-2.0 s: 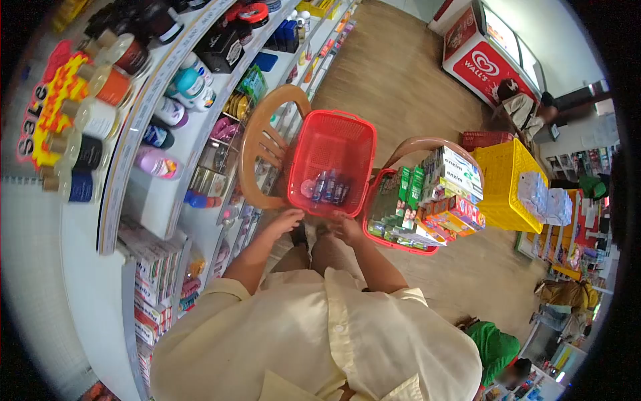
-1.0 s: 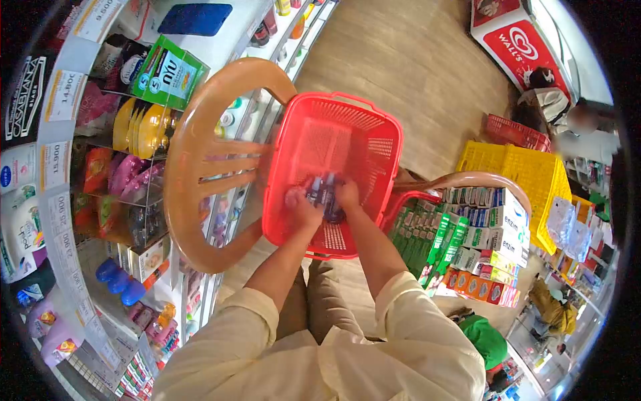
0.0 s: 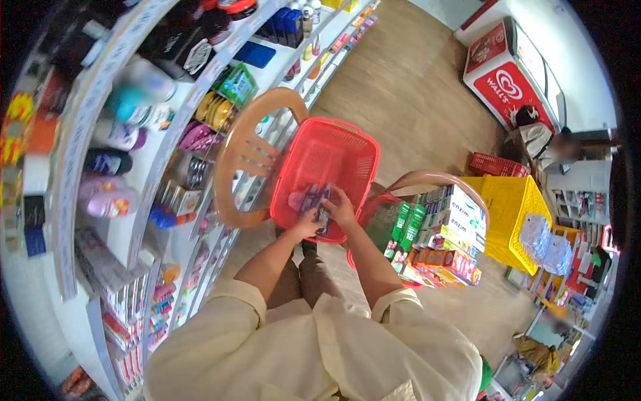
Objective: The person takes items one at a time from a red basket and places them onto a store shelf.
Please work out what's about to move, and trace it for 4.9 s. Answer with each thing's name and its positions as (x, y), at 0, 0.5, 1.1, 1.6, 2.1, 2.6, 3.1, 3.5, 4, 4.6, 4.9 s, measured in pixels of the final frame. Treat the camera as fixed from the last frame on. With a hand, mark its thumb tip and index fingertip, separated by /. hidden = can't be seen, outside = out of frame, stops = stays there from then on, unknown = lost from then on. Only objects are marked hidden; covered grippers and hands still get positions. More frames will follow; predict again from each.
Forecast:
black spray bottle: (324, 212) (281, 249) (229, 331) (237, 381) (237, 389) (229, 381) (216, 381) (202, 386) (194, 383) (158, 354) (161, 346)
left hand: (325, 219)/(324, 208) (279, 269)/(276, 248) (225, 349)/(222, 337) (235, 399)/(234, 390) outside/(235, 396) (231, 397)/(226, 387) (217, 394)/(214, 387) (204, 396)/(200, 390) (195, 393)/(191, 389) (156, 363)/(152, 361) (155, 350)/(152, 349)
right hand: (325, 197)/(331, 186) (284, 256)/(279, 235) (229, 346)/(220, 330) (238, 390)/(235, 383) (235, 398)/(234, 392) (227, 391)/(224, 383) (217, 392)/(211, 381) (204, 398)/(198, 388) (197, 392)/(191, 384) (162, 361)/(154, 354) (160, 353)/(152, 346)

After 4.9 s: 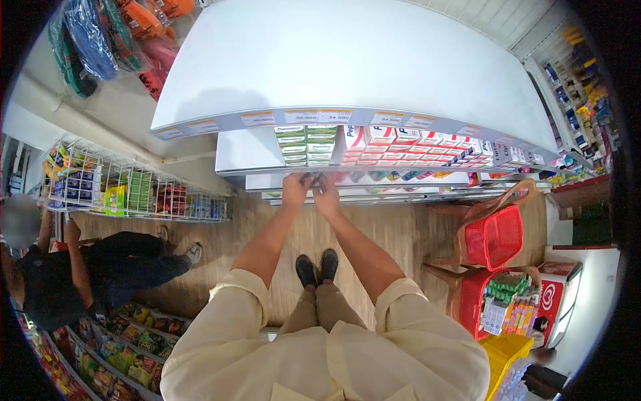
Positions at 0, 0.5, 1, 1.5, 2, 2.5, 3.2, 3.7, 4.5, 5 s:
black spray bottle: (314, 181) (315, 182) (316, 179) (316, 177) (316, 177) (315, 176) (325, 169) stops
left hand: (311, 175)/(308, 169) (315, 174)/(311, 171) (313, 176)/(312, 172) (314, 174)/(314, 169) (314, 170)/(314, 163) (316, 172)/(315, 170) (266, 299)/(262, 295) (325, 259)/(325, 254) (386, 255)/(385, 254) (459, 237)/(453, 237)
right hand: (315, 185)/(321, 168) (315, 183)/(324, 166) (315, 176)/(318, 166) (318, 171)/(321, 162) (317, 172)/(322, 160) (317, 174)/(320, 162) (385, 330)/(386, 325) (408, 302)/(410, 293) (435, 321)/(436, 317) (470, 289)/(469, 285)

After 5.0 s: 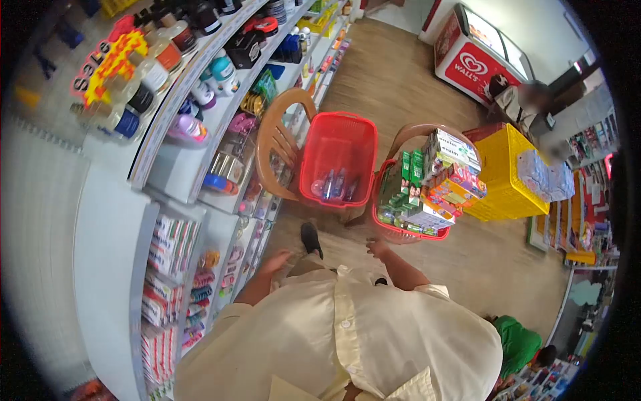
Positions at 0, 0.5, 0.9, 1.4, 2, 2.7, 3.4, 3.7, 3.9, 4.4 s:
black spray bottle: (351, 190) (351, 190) (351, 190) (353, 185) (352, 187) (339, 169) (296, 189) (270, 245) (260, 294) (243, 358)
left hand: (289, 251)/(290, 251) (336, 179)/(337, 180) (349, 174)/(349, 176) (352, 171)/(350, 179) (353, 187)/(347, 188) (333, 167)/(335, 168) (294, 200)/(286, 186) (274, 262)/(261, 244) (265, 312)/(249, 294) (253, 371)/(235, 358)
right hand: (366, 245)/(363, 239) (349, 187)/(346, 182) (348, 189)/(348, 188) (345, 175)/(342, 183) (343, 184)/(343, 189) (342, 170)/(343, 159) (308, 195)/(301, 175) (285, 252)/(273, 230) (274, 302)/(261, 282) (261, 368)/(241, 354)

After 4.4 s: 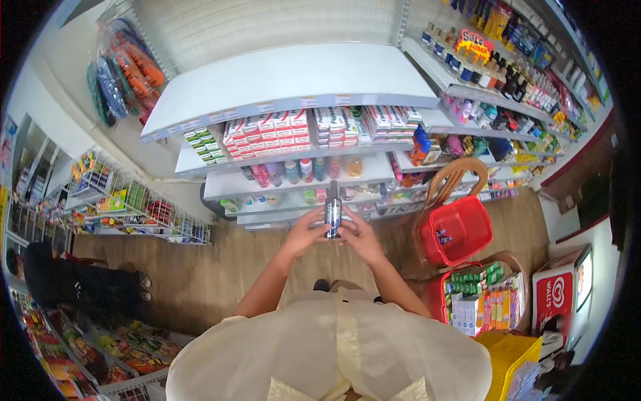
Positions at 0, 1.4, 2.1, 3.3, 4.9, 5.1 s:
black spray bottle: (333, 213) (241, 213) (240, 185) (246, 187) (247, 178) (247, 178)
left hand: (328, 225)/(325, 207) (235, 222)/(236, 212) (236, 191)/(235, 182) (241, 191)/(240, 181) (230, 251)/(232, 246) (219, 272)/(221, 270)
right hand: (342, 230)/(345, 207) (243, 221)/(244, 214) (240, 190)/(243, 183) (245, 192)/(252, 181) (302, 284)/(304, 280) (324, 305)/(328, 304)

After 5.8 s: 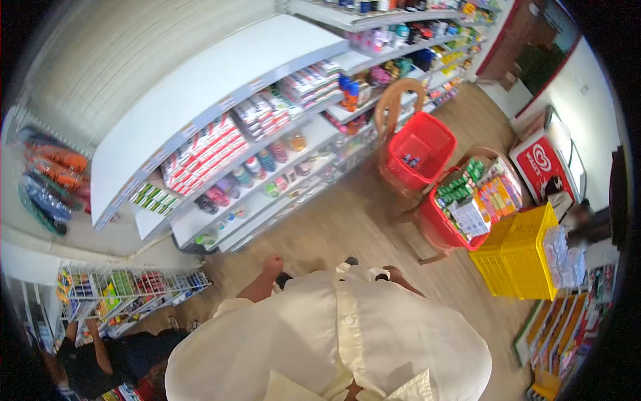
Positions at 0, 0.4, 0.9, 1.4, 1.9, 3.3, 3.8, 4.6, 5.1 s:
blue spray bottle: hidden hidden (410, 167) (410, 167) (410, 167) (426, 138) (414, 122) (323, 211) (292, 248)
left hand: (283, 258)/(280, 257) (314, 242)/(315, 244) (314, 223)/(315, 224) (394, 148)/(391, 156) (412, 158)/(409, 162) (423, 137)/(427, 141) (416, 120)/(419, 120) (324, 223)/(326, 212) (292, 262)/(292, 250)
right hand: (382, 272)/(380, 265) (421, 270)/(421, 264) (403, 265)/(403, 261) (425, 189)/(425, 188) (421, 157)/(420, 156) (436, 123)/(438, 121) (422, 107)/(419, 101) (327, 197)/(319, 187) (289, 237)/(282, 228)

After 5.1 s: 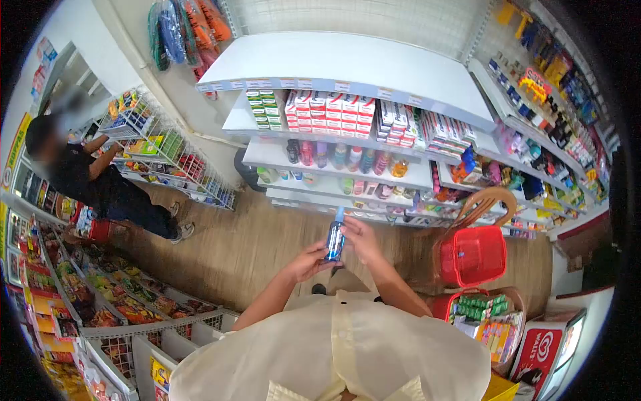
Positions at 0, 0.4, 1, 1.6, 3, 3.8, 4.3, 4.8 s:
blue spray bottle: (335, 238) (326, 223) (302, 205) (267, 190) (277, 161) (280, 164) hidden hidden
left hand: (328, 247)/(335, 239) (322, 232)/(324, 220) (294, 211)/(296, 201) (252, 194)/(260, 186) (270, 154)/(269, 154) (271, 156)/(273, 152) (276, 153)/(279, 149) (277, 154)/(280, 150)
right hand: (344, 227)/(343, 216) (330, 215)/(331, 200) (303, 201)/(304, 200) (262, 188)/(265, 186) (272, 154)/(278, 151) (275, 160)/(282, 152) stops

